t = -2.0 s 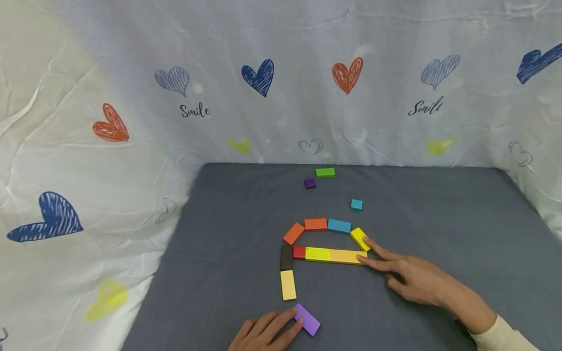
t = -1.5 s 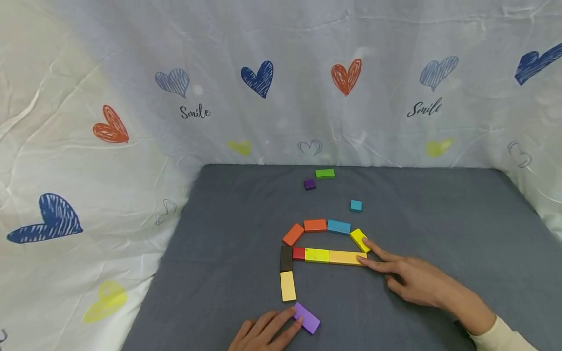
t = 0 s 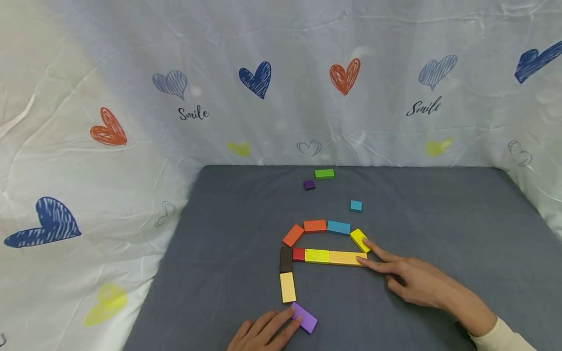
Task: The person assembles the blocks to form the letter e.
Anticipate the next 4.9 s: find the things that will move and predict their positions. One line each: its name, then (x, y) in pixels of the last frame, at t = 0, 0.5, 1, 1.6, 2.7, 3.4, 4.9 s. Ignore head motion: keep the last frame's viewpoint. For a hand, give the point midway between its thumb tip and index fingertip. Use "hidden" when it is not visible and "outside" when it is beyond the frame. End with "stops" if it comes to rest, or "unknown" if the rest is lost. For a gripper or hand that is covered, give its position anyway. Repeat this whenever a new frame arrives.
green block: (324, 174) (324, 174) (324, 174) (324, 174) (329, 176) (326, 171) (353, 311)
left hand: (301, 345) (273, 287) (293, 213) (320, 170) (323, 176) (323, 173) (352, 312)

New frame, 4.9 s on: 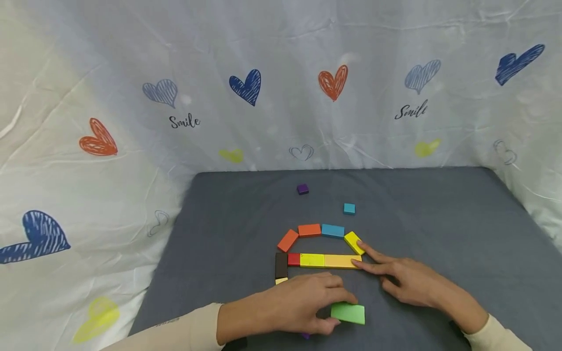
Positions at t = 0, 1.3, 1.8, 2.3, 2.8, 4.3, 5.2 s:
green block: (348, 313) (331, 335) stops
left hand: (347, 315) (333, 339) (331, 336) (334, 334) (339, 309) (306, 188) (305, 190)

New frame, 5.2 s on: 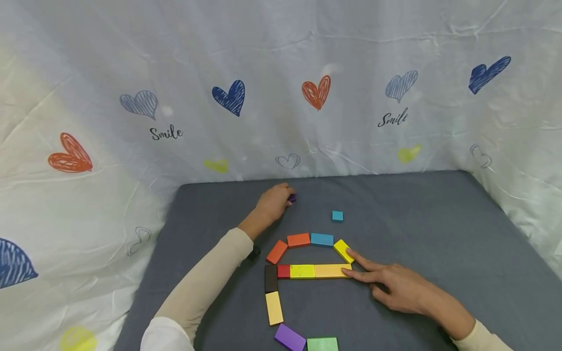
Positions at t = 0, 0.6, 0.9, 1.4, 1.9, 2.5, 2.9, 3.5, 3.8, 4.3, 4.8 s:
small dark purple block: (292, 198) (284, 206) (284, 216) (284, 236) (283, 263) (333, 323) (348, 345) (350, 344) stops
left hand: (292, 198) (282, 210) (269, 217) (248, 238) (283, 267) (336, 326) (351, 349) stops

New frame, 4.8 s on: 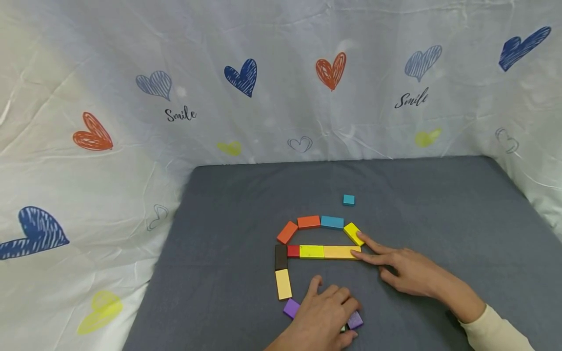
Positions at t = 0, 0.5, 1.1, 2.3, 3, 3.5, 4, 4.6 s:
small light blue block: (349, 200) (349, 200) (349, 200) (349, 202) (335, 196) (325, 192) (320, 199) (325, 227)
left hand: (357, 326) (358, 310) (327, 224) (351, 203) (334, 197) (323, 195) (320, 202) (328, 232)

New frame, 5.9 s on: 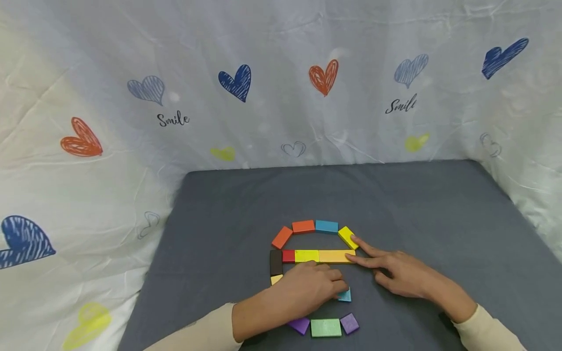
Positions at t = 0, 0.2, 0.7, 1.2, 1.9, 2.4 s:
small light blue block: (344, 294) (346, 294) (359, 299) (363, 306) (363, 310) (362, 311)
left hand: (339, 296) (335, 301) (343, 306) (349, 311) (350, 314) (349, 315)

